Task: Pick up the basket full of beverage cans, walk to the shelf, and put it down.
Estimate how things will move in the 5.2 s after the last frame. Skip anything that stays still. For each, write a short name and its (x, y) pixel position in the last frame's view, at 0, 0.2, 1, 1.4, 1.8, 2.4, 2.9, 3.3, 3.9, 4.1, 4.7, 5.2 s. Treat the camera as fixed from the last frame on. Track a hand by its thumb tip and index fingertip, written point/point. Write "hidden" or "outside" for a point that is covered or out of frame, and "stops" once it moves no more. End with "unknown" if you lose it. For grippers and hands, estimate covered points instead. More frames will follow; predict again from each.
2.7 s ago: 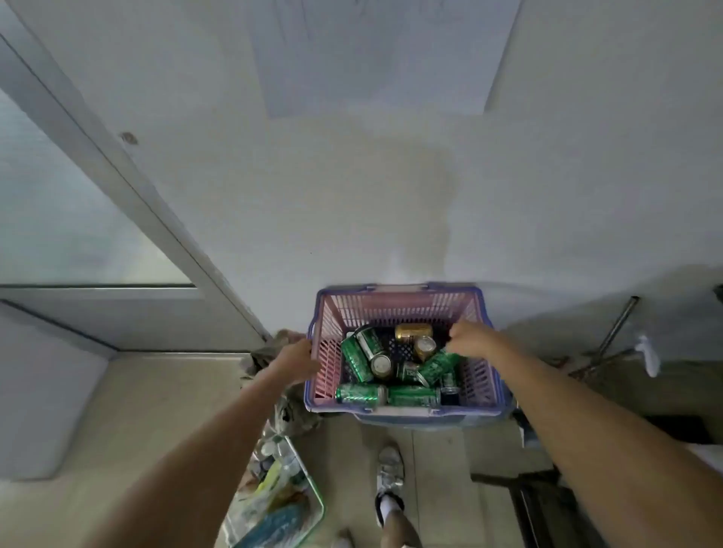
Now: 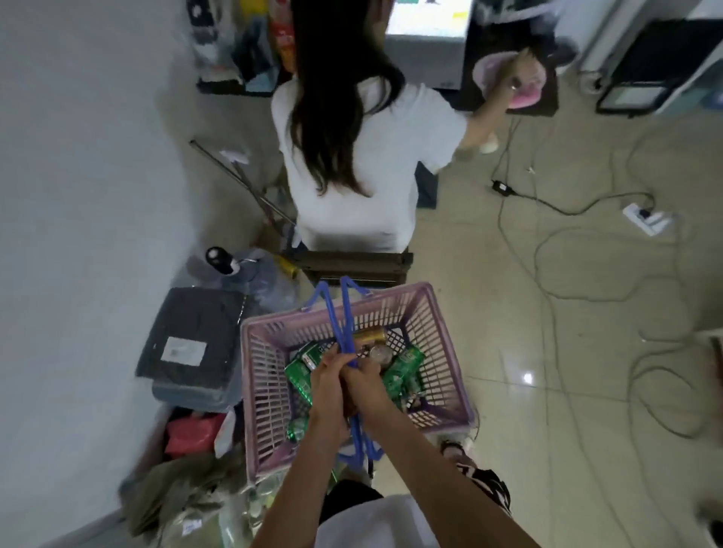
pink basket with blue handles: (355, 379) (465, 367) outside outside outside outside outside outside outside outside outside outside
right hand: (327, 360)/(330, 374) (457, 350)/(457, 350) outside outside outside outside outside outside outside outside outside outside

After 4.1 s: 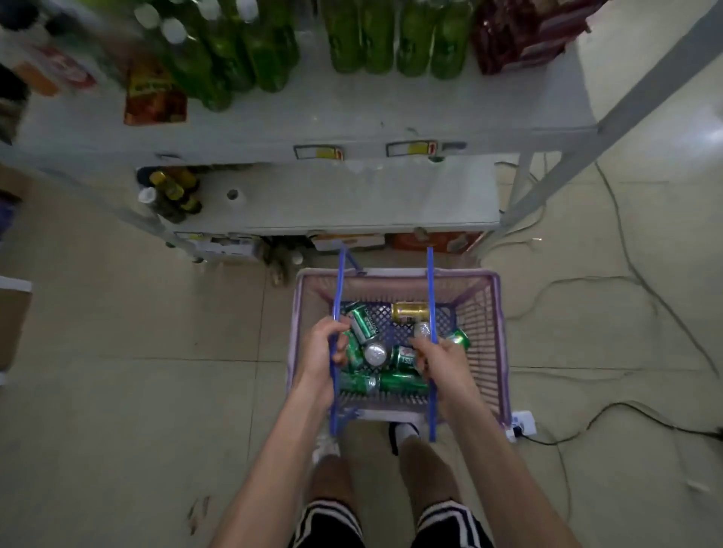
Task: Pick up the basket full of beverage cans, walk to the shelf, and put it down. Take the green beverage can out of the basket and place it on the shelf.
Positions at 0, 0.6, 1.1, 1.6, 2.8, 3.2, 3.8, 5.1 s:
pink basket with blue handles: (398, 345) (400, 293) (386, 272) (388, 273) (383, 248) stops
tall green Sprite can: (358, 384) (358, 384) (358, 384) (358, 384) (374, 292) (374, 293) (391, 276) (376, 229)
tall green Sprite can: (454, 341) (454, 341) (454, 341) (454, 341) (410, 263) (406, 265) (398, 259) (397, 232)
left hand: (347, 329)/(348, 326) (368, 294)/(369, 291) (356, 267)/(356, 265) (339, 288)/(325, 276) (372, 313)/(370, 312) (380, 305)/(378, 297) (390, 294)/(396, 271) (360, 192)/(367, 192)
right hand: (411, 343)/(416, 349) (432, 297)/(435, 302) (431, 262)/(432, 277) (461, 281)/(470, 290) (421, 285)/(428, 293) (414, 285)/(422, 290) (414, 273)/(424, 247) (409, 216)/(415, 202)

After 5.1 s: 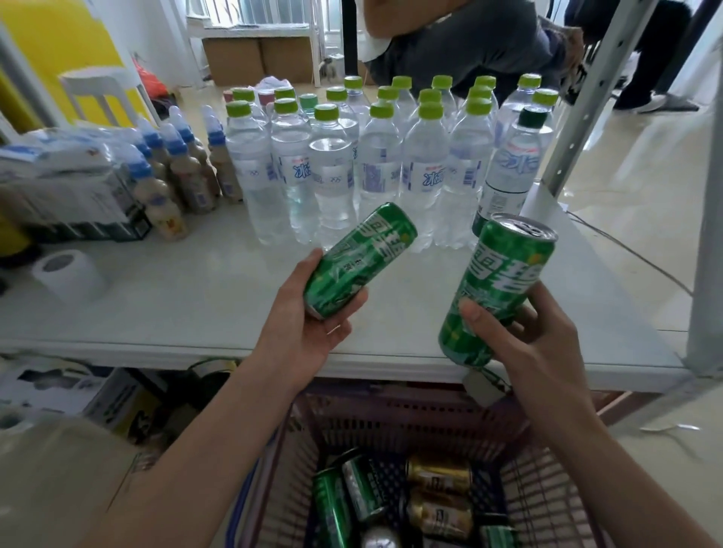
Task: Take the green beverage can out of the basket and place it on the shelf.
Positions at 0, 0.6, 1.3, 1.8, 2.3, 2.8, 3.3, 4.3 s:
tall green Sprite can: (359, 261) (382, 259) (311, 248) (340, 258) (343, 250) (321, 235) stops
tall green Sprite can: (497, 289) (494, 265) (468, 253) (419, 258) (390, 252) (367, 233) (360, 230) (360, 230)
left hand: (329, 254)/(350, 265) (353, 263)/(396, 266) (325, 245)/(280, 200) (355, 261)/(321, 214) (354, 285)/(326, 261) (330, 274)/(319, 248) (401, 418)/(387, 417) (355, 524)/(338, 506)
right hand: (469, 313)/(480, 282) (464, 302)/(488, 252) (434, 265)/(458, 238) (386, 275)/(411, 248) (359, 270)/(386, 247) (358, 272)/(367, 238) (413, 418)/(404, 427) outside

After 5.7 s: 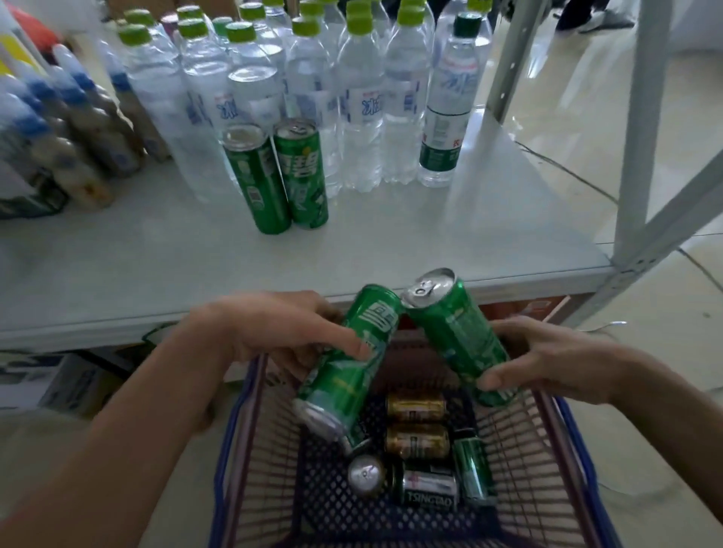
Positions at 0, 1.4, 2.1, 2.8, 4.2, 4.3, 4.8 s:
tall green Sprite can: (349, 362) (359, 182) (338, 158) (324, 157) (338, 170) stops
tall green Sprite can: (460, 337) (421, 184) (399, 166) (403, 170) (387, 175) (386, 173) (385, 166)
left hand: (372, 358)/(360, 346) (376, 209)/(350, 166) (365, 210)/(332, 168) (359, 167)/(326, 115) (362, 229)/(368, 221) (363, 230)/(365, 226) (365, 306)/(367, 313)
right hand: (487, 397)/(456, 354) (392, 212)/(412, 201) (376, 203)/(399, 202) (386, 214)/(408, 204) (376, 220)/(398, 199) (381, 216)/(399, 189) (415, 228)/(417, 210)

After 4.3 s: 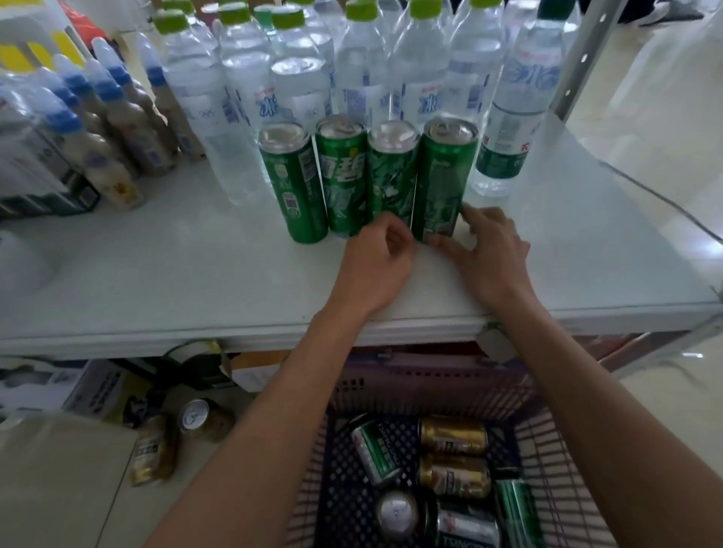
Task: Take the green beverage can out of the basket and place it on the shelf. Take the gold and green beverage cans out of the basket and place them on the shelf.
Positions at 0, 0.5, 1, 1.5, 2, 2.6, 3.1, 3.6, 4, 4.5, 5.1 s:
gold beverage can: (398, 514) (398, 514) (405, 519) (397, 500) (339, 413) (428, 241) (493, 219) (497, 197) (492, 187) stops
green Tsingtao beer can: (463, 527) (463, 527) (463, 527) (447, 524) (601, 426) (587, 201) (565, 195) (564, 202) (550, 198) stops
left hand: (411, 244)/(414, 240) (417, 340)/(420, 349) (406, 540)/(428, 455) (392, 537)/(396, 477) (339, 452)/(343, 382) (440, 257)/(408, 223) (532, 237)/(483, 180) (528, 214)/(473, 182) (496, 227)/(485, 221) (449, 263)/(461, 252) (395, 463)/(369, 455)
right hand: (433, 228)/(453, 197) (474, 244)/(475, 222) outside/(499, 516) outside/(457, 493) (577, 492)/(552, 394) (534, 241)/(563, 205) (530, 225)/(564, 202) (533, 240)/(566, 208) (525, 236)/(549, 199) (520, 248)/(555, 210) (514, 518)/(493, 487)

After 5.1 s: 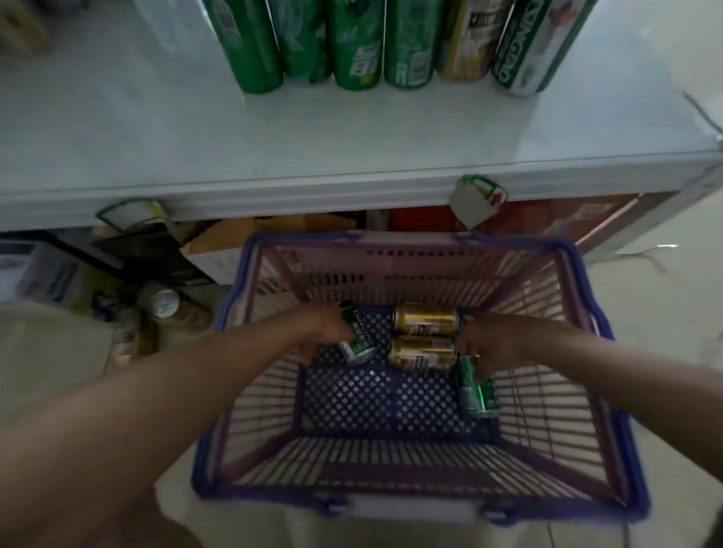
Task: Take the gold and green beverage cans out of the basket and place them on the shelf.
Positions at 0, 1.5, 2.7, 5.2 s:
green Tsingtao beer can: (354, 334) (299, 253) (255, 96) (229, 80)
gold beverage can: (426, 320) (558, 150) (331, 87) (301, 69)
left hand: (368, 339)/(343, 336) (283, 273)/(314, 222) (272, 140)/(234, 80) unknown
right hand: (475, 378)/(460, 356) (625, 147)/(563, 97) (287, 127)/(335, 75) unknown

